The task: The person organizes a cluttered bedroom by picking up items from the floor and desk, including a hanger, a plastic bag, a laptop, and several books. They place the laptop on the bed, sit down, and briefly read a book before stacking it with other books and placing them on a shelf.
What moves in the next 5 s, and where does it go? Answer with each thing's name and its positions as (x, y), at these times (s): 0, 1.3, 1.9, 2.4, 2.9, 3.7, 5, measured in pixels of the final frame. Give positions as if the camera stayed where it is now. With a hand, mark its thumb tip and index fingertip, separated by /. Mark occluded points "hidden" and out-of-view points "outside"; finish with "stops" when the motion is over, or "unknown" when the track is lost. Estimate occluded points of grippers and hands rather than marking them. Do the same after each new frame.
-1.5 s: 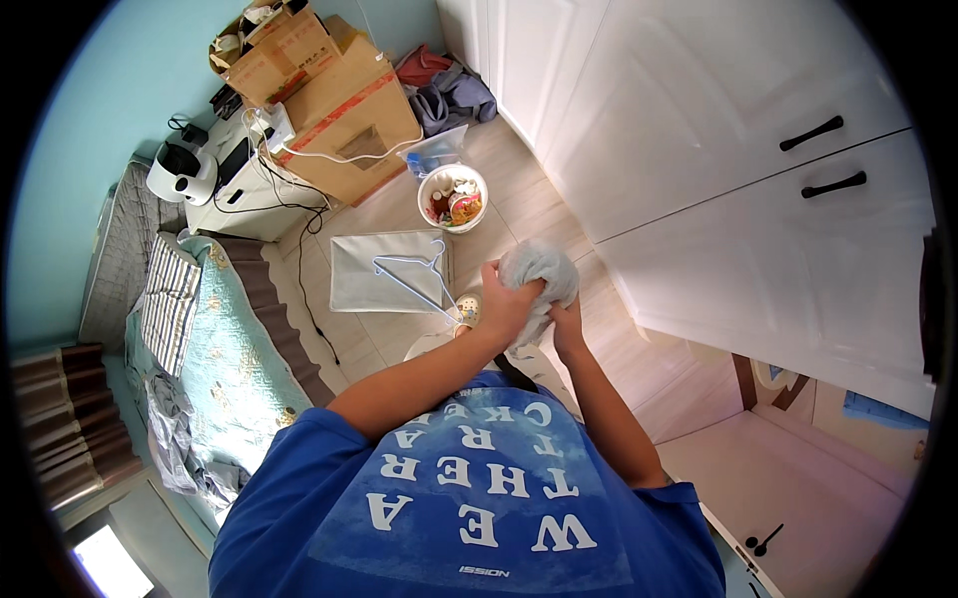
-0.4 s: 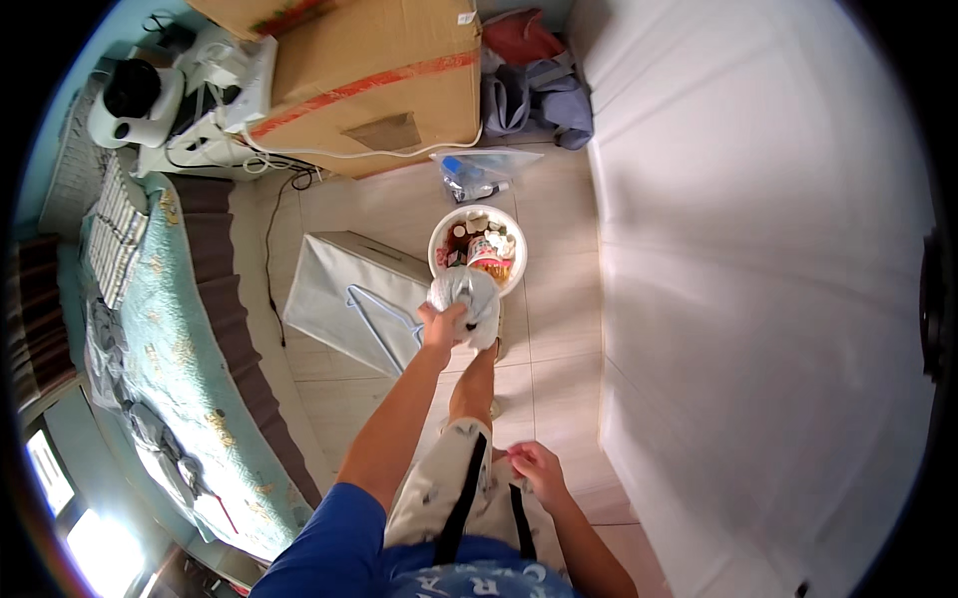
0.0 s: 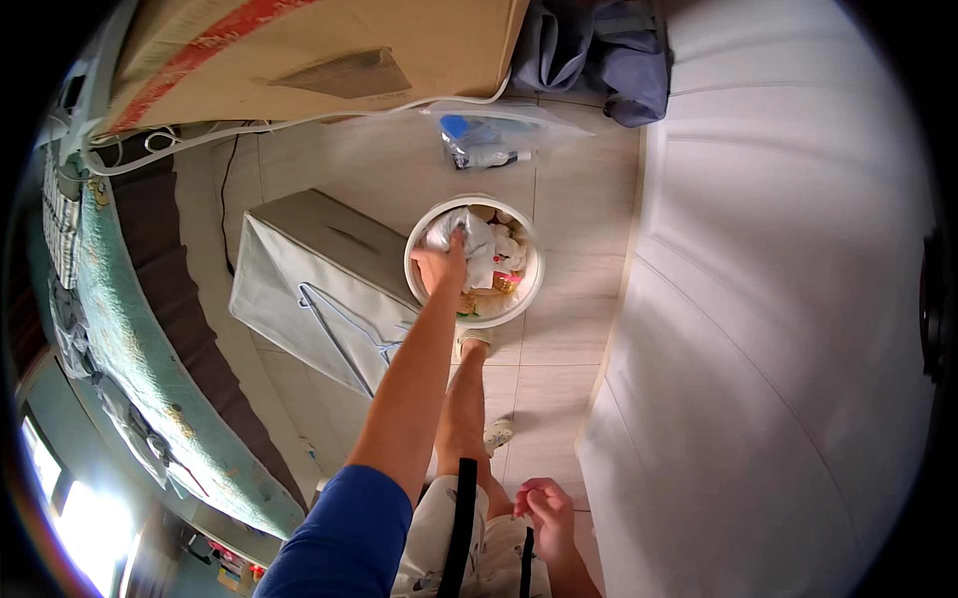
left hand: (458, 233)/(414, 244) (450, 579)/(457, 574) outside (316, 592)/(323, 590) (290, 579)/(294, 575) (283, 574)/(283, 571) (275, 597)/(269, 583)
right hand: (531, 492)/(523, 487) (365, 587)/(381, 589) (315, 564)/(323, 564) (272, 571)/(274, 571) outside (272, 575)/(272, 572) (265, 587)/(269, 584)

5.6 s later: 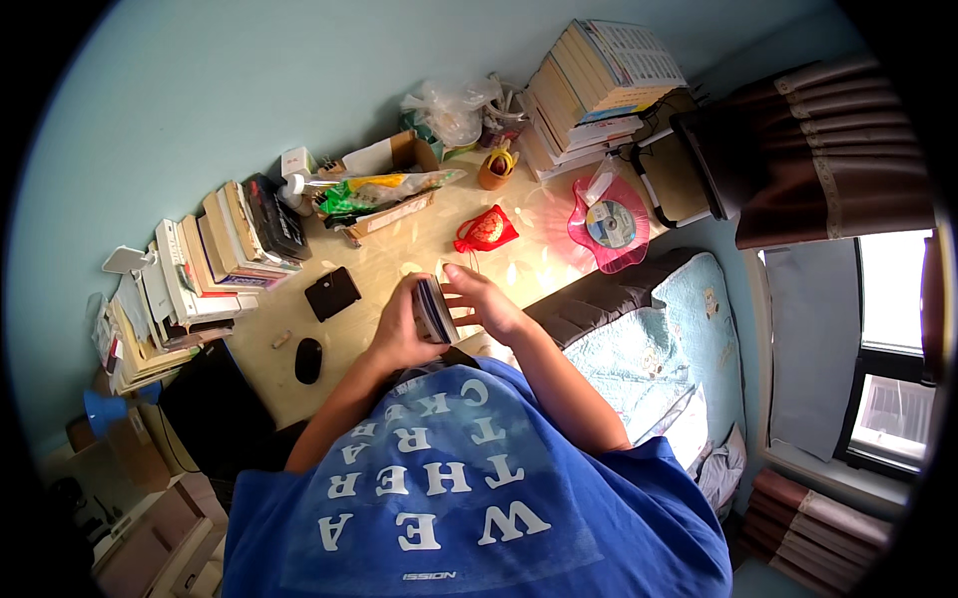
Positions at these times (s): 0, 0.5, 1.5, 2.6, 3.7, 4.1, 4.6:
stack of blue ID card holders: (434, 309) (452, 312) (484, 316) (599, 260) (607, 227) (603, 224) (615, 218)
compact disc: (611, 224) (611, 224) (611, 224) (584, 232) (650, 248) (633, 239) (610, 232)
left hand: (449, 341)/(426, 278) (443, 312)/(432, 291) (476, 348)/(456, 313) (572, 270)/(591, 283) (594, 231)/(592, 240) (587, 239)/(557, 247) (588, 195)/(580, 185)
right hand: (454, 271)/(450, 272) (393, 305)/(408, 267) (472, 303)/(487, 277) (603, 234)/(613, 231) (669, 251)/(671, 253) (653, 243)/(655, 244) (638, 235)/(646, 231)

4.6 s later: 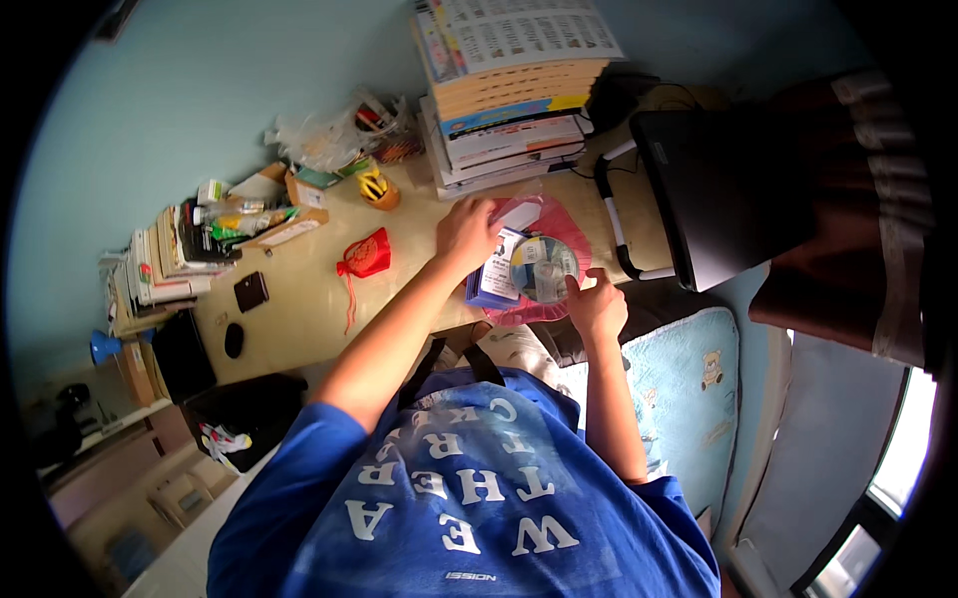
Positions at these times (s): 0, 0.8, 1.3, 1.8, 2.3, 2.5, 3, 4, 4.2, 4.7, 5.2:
dark gray laptop with lap stand: (718, 191) (718, 191) (718, 191) (718, 191) (712, 197) (711, 204) (719, 372) (622, 461) (623, 460) (621, 458) hidden
left hand: (501, 223)/(493, 208) (502, 225)/(483, 216) (506, 236)/(499, 236) (490, 252)/(483, 254) (682, 177)/(677, 179) (665, 180)/(663, 168) (680, 322)/(688, 297) (649, 414)/(650, 407) (637, 409)/(636, 385) (534, 368)/(512, 373) (454, 277)/(444, 298)
right hand: (570, 282)/(590, 277) (548, 263)/(552, 265) (526, 244)/(526, 244) (690, 296)/(678, 294) (767, 229)/(751, 222) (758, 246)/(752, 240) (686, 452)/(695, 434) (560, 448)/(565, 445) (565, 453)/(561, 444) (591, 366)/(579, 367) (572, 246)/(578, 248)

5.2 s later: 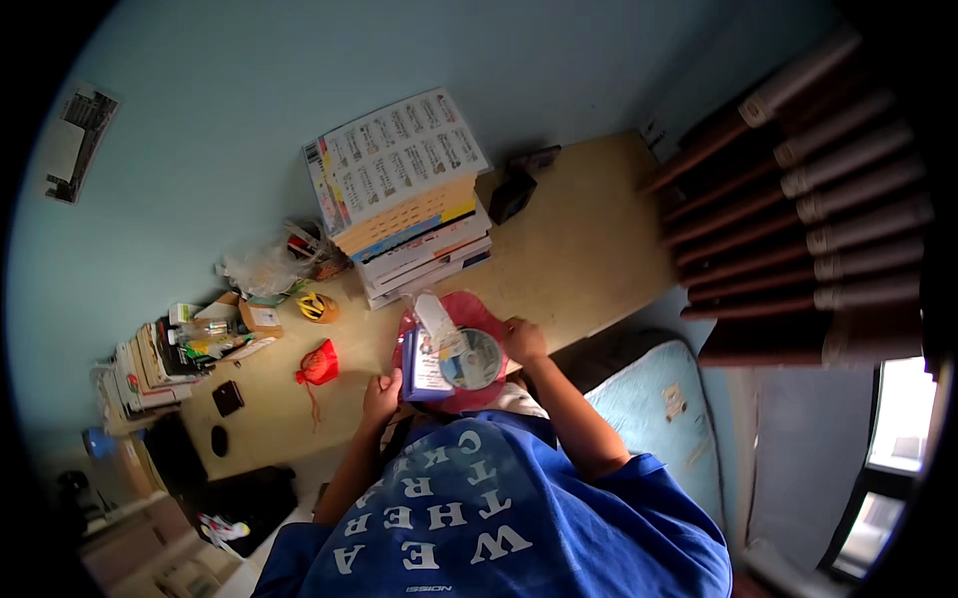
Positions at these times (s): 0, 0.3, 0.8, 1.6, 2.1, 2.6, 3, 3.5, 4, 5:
stack of blue ID card holders: (424, 365) (434, 366) (493, 336) (557, 289) (612, 202) (623, 182) stops
compact disc: (470, 359) (477, 360) (533, 328) (574, 252) (632, 179) (643, 164) stops
clear plastic packet with white insert: (436, 320) (437, 325) (495, 295) (532, 253) (597, 169) (614, 154) stops
pink flower-shaped tray: (454, 353) (460, 354) (516, 324) (563, 264) (617, 191) (633, 175) stops
brown curtain with lace trim: (801, 217) (801, 217) (801, 217) (860, 292) (844, 211) stops
small black box: (510, 196) (510, 196) (510, 196) (510, 196) (510, 196) (518, 194) (498, 182) (484, 171) stops
left hand: (398, 373)/(394, 392) (403, 381)/(405, 384) (453, 350)/(460, 350) (541, 317)/(543, 312) (598, 220)/(602, 218) (527, 212)/(515, 186) (479, 195)/(482, 178) (517, 202)/(515, 180) (473, 375)/(469, 346) (470, 424)/(447, 390)
right hand: (501, 328)/(509, 328) (506, 338)/(502, 330) (559, 303)/(557, 300) (755, 337)/(763, 343) (732, 303)/(733, 302) (696, 275)/(694, 265) (673, 263)/(671, 252) (654, 281)/(652, 270) (549, 275)/(526, 265) (551, 292)/(530, 266)

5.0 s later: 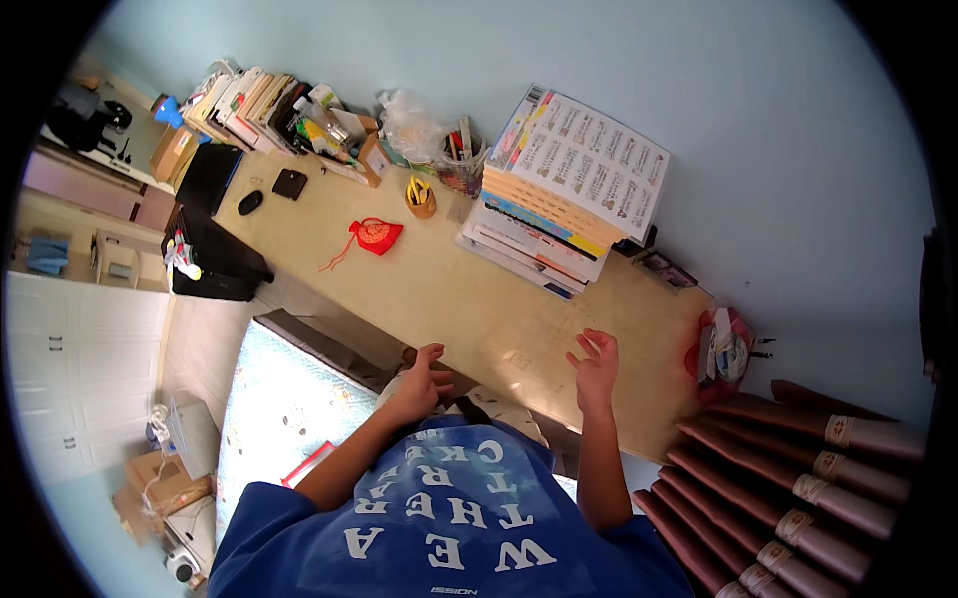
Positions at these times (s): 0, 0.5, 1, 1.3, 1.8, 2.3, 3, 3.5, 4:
dark gray laptop with lap stand: hidden (429, 530) (429, 530) (429, 530) (418, 512) (377, 535) (277, 580) (208, 559) (238, 542)
left hand: (429, 387)/(442, 349) (384, 326)/(395, 314) (354, 359)/(385, 360) (341, 375)/(362, 386) (370, 428)/(380, 439) (412, 501)/(422, 506) (330, 572)/(325, 575) (246, 563)/(249, 566) (264, 529)/(274, 525)
right hand: (582, 368)/(589, 335) (506, 399)/(519, 389) (375, 450)/(397, 443) (363, 479)/(371, 478) (371, 561)/(367, 577) (355, 529)/(364, 528) (251, 552)/(259, 560) (208, 488)/(212, 494) (252, 477)/(250, 480)

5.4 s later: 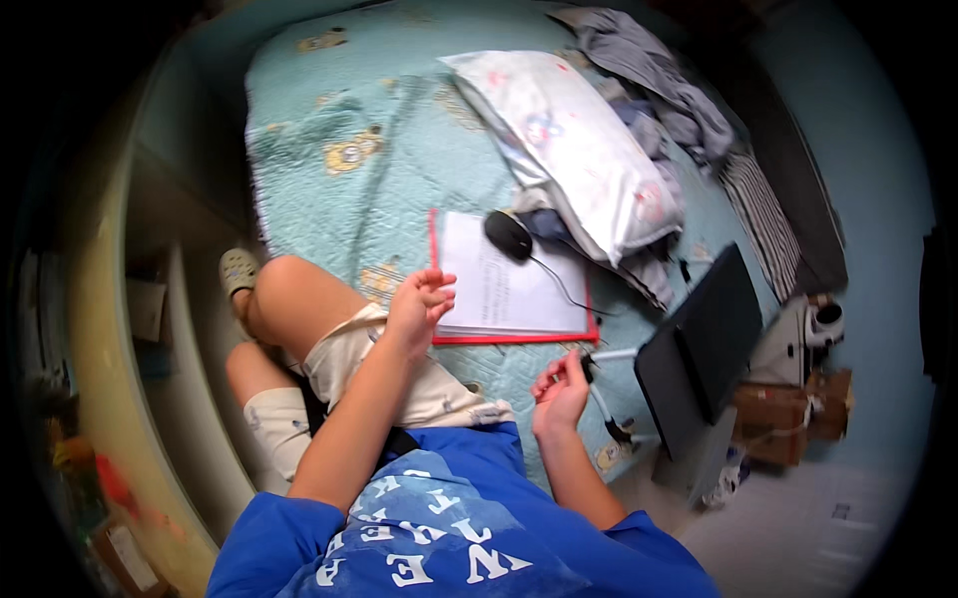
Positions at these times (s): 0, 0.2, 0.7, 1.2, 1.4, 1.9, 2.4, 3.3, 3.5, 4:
printed white paper sheet: hidden hidden hidden hidden hidden hidden hidden (72, 205) (91, 176) (91, 176)
left hand: (443, 291)/(443, 272) (399, 301)/(411, 292) (311, 337)/(328, 337) (262, 228)/(278, 222) (255, 227)/(269, 225) (261, 257)/(240, 263) (260, 261)/(258, 271) (251, 276)/(253, 283) stops
right hand: (577, 351)/(562, 366) (470, 321)/(468, 334) (350, 212)/(344, 221) (416, 218)/(423, 215) (366, 159)/(373, 154) (302, 158)/(305, 153) (41, 226)/(37, 225) (99, 172)/(84, 188) (85, 183)/(76, 189) unknown

